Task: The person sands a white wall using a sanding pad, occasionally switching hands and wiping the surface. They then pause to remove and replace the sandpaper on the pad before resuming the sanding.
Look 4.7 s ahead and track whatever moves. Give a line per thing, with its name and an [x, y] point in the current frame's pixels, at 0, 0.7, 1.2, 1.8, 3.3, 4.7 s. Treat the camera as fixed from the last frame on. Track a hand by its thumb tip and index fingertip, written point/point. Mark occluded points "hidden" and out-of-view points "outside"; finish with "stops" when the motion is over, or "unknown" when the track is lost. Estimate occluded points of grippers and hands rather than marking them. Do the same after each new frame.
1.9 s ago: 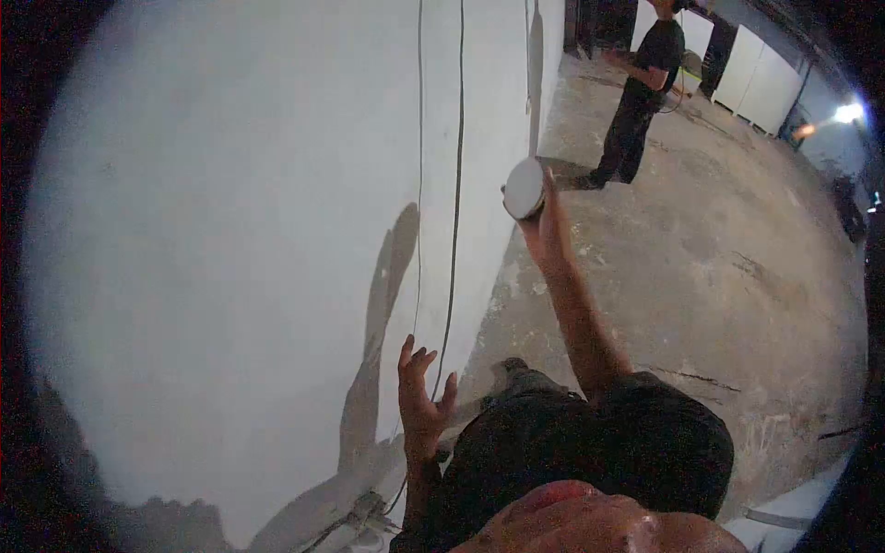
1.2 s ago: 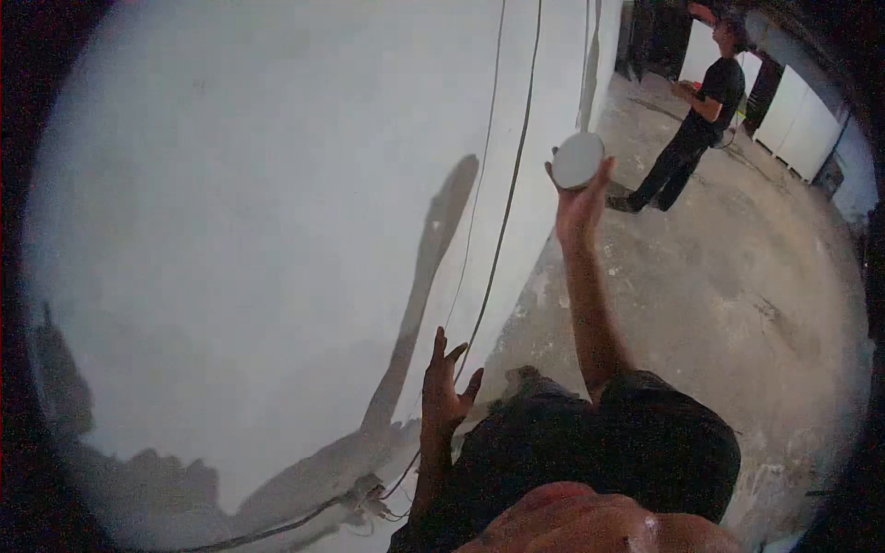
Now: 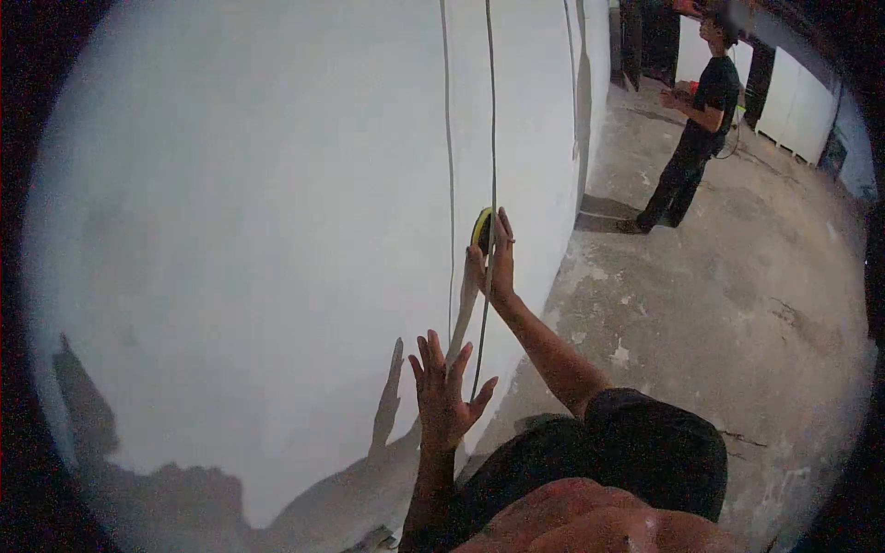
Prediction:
round yellow and black sanding pad: [484, 231] [491, 179] [494, 181] [483, 208] [475, 200] [489, 197]
left hand: [495, 376]/[467, 338] [509, 363]/[481, 328] [507, 366]/[478, 329] unknown
right hand: [474, 240]/[499, 211] [476, 194]/[498, 166] [484, 186]/[503, 167] [471, 218]/[492, 186] [467, 213]/[486, 183] [477, 216]/[493, 188]

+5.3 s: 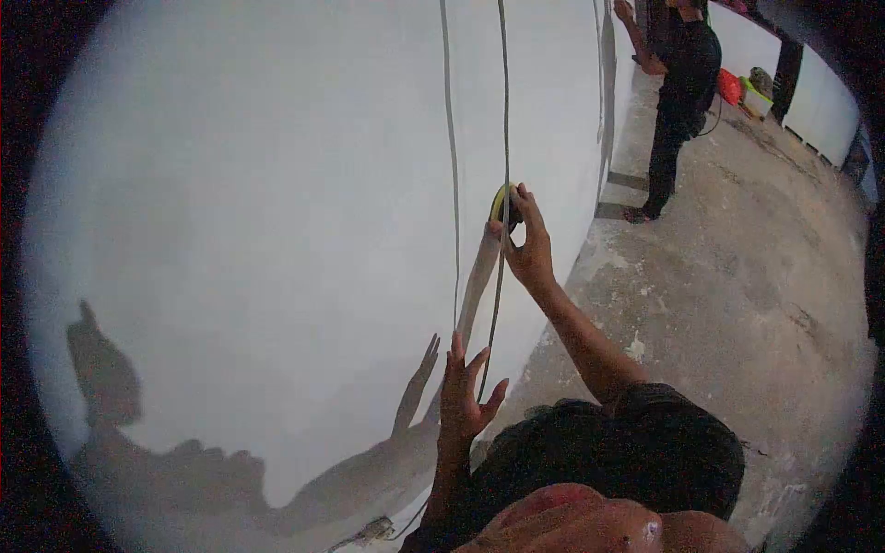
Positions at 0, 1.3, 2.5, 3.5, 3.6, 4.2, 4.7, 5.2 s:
round yellow and black sanding pad: [506, 207] [516, 200] [498, 208] [530, 201] [526, 208] [515, 227] [512, 240] [516, 224]
left hand: [509, 381]/[485, 349] [506, 385]/[486, 352] [504, 382]/[484, 350] [528, 366]/[506, 335] [537, 362]/[513, 331] [508, 369]/[491, 344] [526, 372]/[510, 342] unknown
right hand: [497, 222]/[515, 189] [503, 216]/[525, 188] [491, 221]/[511, 188] [518, 218]/[536, 198] [519, 221]/[540, 196] [503, 238]/[520, 219] [506, 249]/[520, 231] [509, 237]/[523, 217]

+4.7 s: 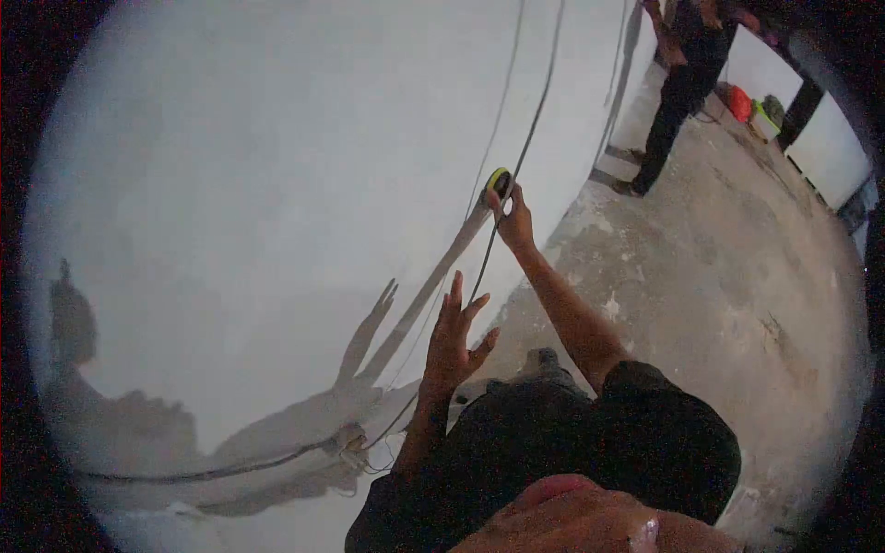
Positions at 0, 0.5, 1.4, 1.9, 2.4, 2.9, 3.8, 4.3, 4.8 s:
round yellow and black sanding pad: [498, 185] [504, 167] [494, 201] [473, 231] [483, 238] [514, 209] [481, 215] [485, 220] [516, 237]
right hand: [490, 194]/[508, 177] [494, 180]/[513, 161] [489, 202]/[499, 202] [472, 224]/[476, 238] [490, 231]/[483, 237] [526, 198]/[511, 197] [486, 211]/[498, 198] [490, 219]/[498, 205] [518, 233]/[522, 223]

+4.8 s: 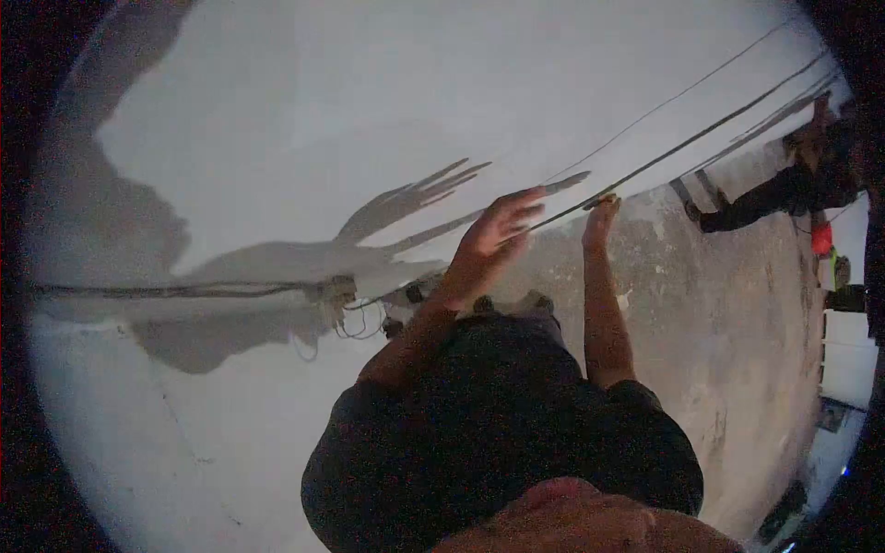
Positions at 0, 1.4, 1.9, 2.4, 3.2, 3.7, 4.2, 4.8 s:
round yellow and black sanding pad: [600, 202] hidden hidden hidden [628, 256] [632, 178] [609, 140] [637, 131]
long dark electrical cable: [650, 163] [650, 163] [650, 163] [650, 163] [650, 163] [650, 163] [606, 167] [596, 173]
left hand: [499, 225]/[525, 183] [494, 381]/[540, 316] [653, 451]/[702, 403] [607, 477]/[676, 406] [481, 326]/[492, 294] [459, 299]/[475, 278] [471, 295]/[484, 279] [462, 300]/[471, 286]
right hand: [605, 201]/[612, 194] [595, 296]/[586, 284] [566, 326]/[550, 318] [576, 324]/[558, 318] [641, 260]/[630, 249] [639, 180]/[637, 172] [616, 160]/[626, 148] [631, 151]/[644, 137]

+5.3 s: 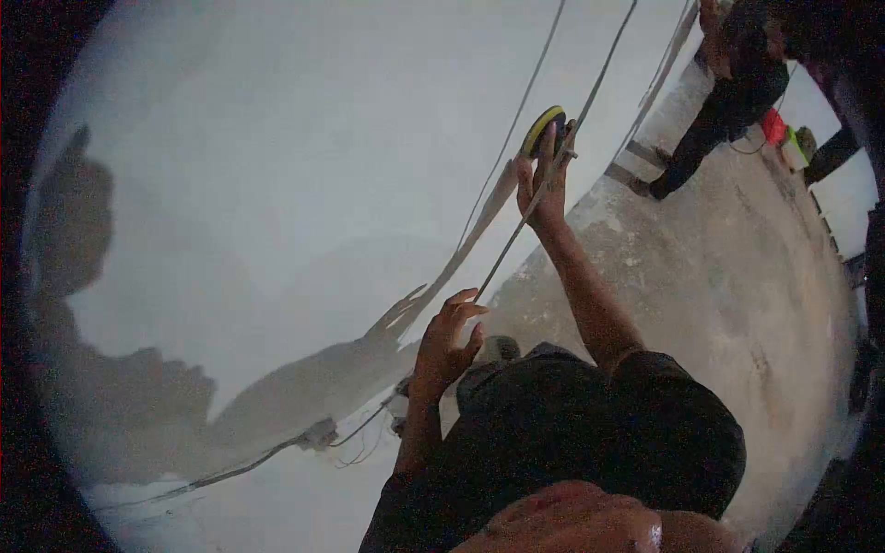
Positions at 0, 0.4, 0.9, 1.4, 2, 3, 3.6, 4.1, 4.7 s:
round yellow and black sanding pad: [545, 133] [606, 60] [602, 65] [592, 91] [601, 72] [588, 99] [552, 180] [527, 212] [524, 221]
long dark electrical cable: [560, 156] [578, 125] [588, 122] [571, 130] [583, 115] [602, 159] [617, 170] [607, 125] [617, 185]
left hand: [480, 327]/[481, 308] [490, 321]/[490, 299] [512, 311]/[513, 287] [524, 314]/[517, 287] [540, 297]/[534, 270] [532, 294]/[525, 282] [538, 298]/[529, 283] [557, 317]/[528, 282] [558, 317]/[525, 261]
right hand: [517, 158]/[553, 123] [582, 76]/[608, 55] [597, 77]/[615, 59] [572, 97]/[601, 77] [580, 76]/[612, 58] [572, 102]/[578, 87] [561, 165]/[552, 173] [551, 189]/[517, 195] [539, 200]/[510, 212]

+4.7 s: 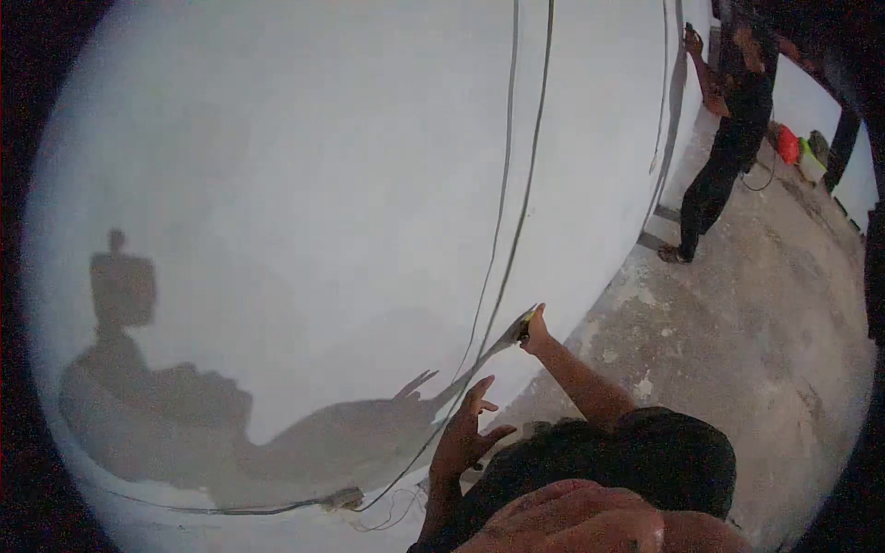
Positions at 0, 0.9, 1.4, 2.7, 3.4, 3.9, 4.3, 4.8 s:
round yellow and black sanding pad: [527, 324] [536, 329] [559, 322] [621, 363] [480, 141] [539, 168] [514, 244] [538, 177]
left hand: [515, 431]/[489, 384] [498, 421]/[457, 376] unknown
right hand: [541, 303]/[514, 316] [549, 305]/[525, 320] [565, 301]/[549, 316] [639, 352]/[616, 346] [465, 199]/[468, 132] [494, 211]/[511, 148] [495, 261]/[517, 204] [480, 214]/[492, 158]

